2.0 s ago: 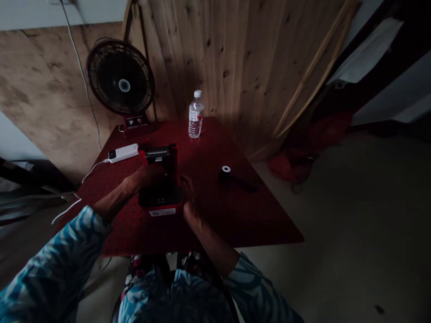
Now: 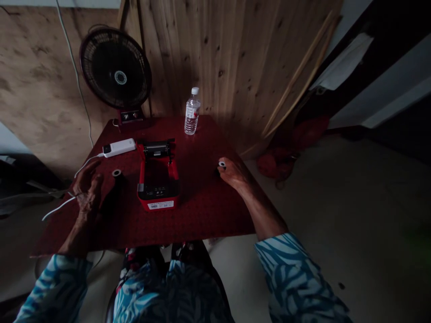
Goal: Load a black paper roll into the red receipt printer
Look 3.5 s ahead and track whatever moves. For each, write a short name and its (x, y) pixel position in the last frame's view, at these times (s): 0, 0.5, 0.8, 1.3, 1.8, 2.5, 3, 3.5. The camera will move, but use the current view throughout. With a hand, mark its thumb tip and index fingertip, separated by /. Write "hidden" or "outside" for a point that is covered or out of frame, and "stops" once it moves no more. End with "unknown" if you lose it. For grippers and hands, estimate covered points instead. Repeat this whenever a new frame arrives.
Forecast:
black paper roll with white core: (221, 168) (175, 201) (159, 207) hidden hidden hidden hidden hidden
left hand: (102, 172)/(99, 162) (170, 208)/(175, 191) (152, 212)/(160, 196) (154, 175)/(163, 169) (164, 171)/(164, 173) (158, 196)/(162, 197) (156, 203)/(163, 197) (145, 175)/(141, 162)
right hand: (220, 168)/(215, 164) (182, 202)/(174, 188) (175, 207)/(168, 188) (195, 194)/(190, 187) (194, 194)/(188, 189) (192, 187)/(187, 180) (176, 152)/(170, 159) (176, 170)/(175, 161)

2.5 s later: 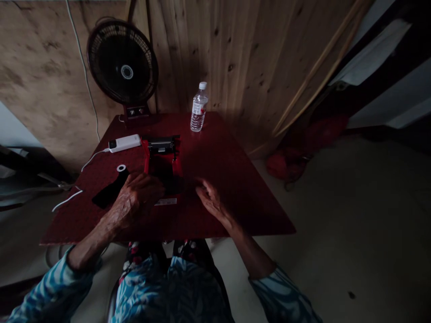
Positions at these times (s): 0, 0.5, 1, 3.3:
left hand: (161, 193)/(165, 194) (159, 200)/(166, 194) (149, 171)/(145, 158) (166, 163)/(166, 161)
right hand: (196, 185)/(191, 178) (181, 149)/(174, 156) (180, 167)/(179, 158) (188, 172)/(181, 168)

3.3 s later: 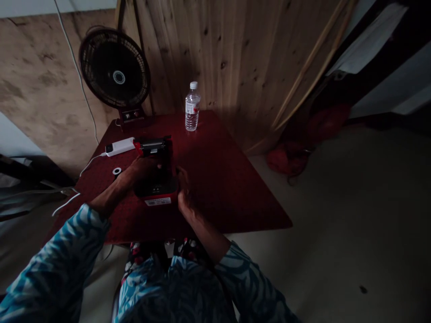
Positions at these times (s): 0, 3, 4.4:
left hand: (160, 164)/(159, 162) (158, 172)/(163, 173) (152, 204)/(160, 197)
right hand: (181, 172)/(175, 168) (226, 163)/(227, 157) unknown

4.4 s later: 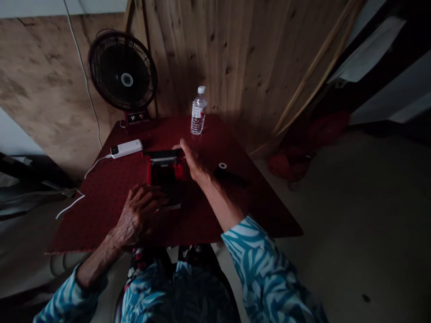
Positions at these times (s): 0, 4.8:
left hand: (163, 210)/(171, 203) (151, 185)/(150, 167)

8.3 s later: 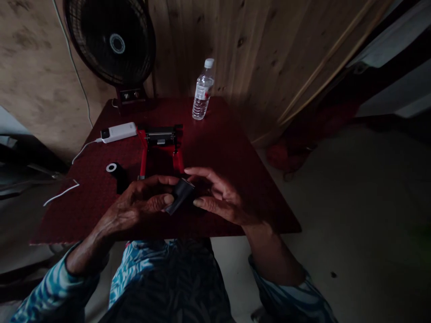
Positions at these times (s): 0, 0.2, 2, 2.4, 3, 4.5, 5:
black paper roll with white core: (181, 195) (174, 191) (168, 184) (160, 170) (167, 166) hidden hidden
left hand: (176, 197)/(180, 183) (167, 194)/(178, 186) (163, 205)/(165, 185) (159, 168)/(159, 161) (158, 165)/(161, 165) unknown
right hand: (193, 201)/(183, 174) (194, 198)/(184, 179) (167, 204)/(162, 191) (208, 162)/(203, 153) (204, 169)/(200, 164) (201, 173)/(196, 170) (201, 175)/(195, 171)

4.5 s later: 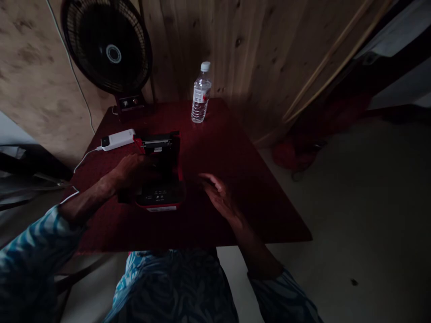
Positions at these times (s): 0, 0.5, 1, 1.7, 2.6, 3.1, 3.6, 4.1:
black paper roll with white core: hidden hidden hidden hidden hidden (201, 188) (160, 188) (155, 174)
right hand: (200, 180)/(195, 177) (200, 181)/(194, 178) (199, 182)/(193, 178) (197, 182)/(191, 178) (185, 184)/(181, 175) (191, 178)/(183, 168) (177, 180)/(168, 175) (208, 171)/(203, 167)

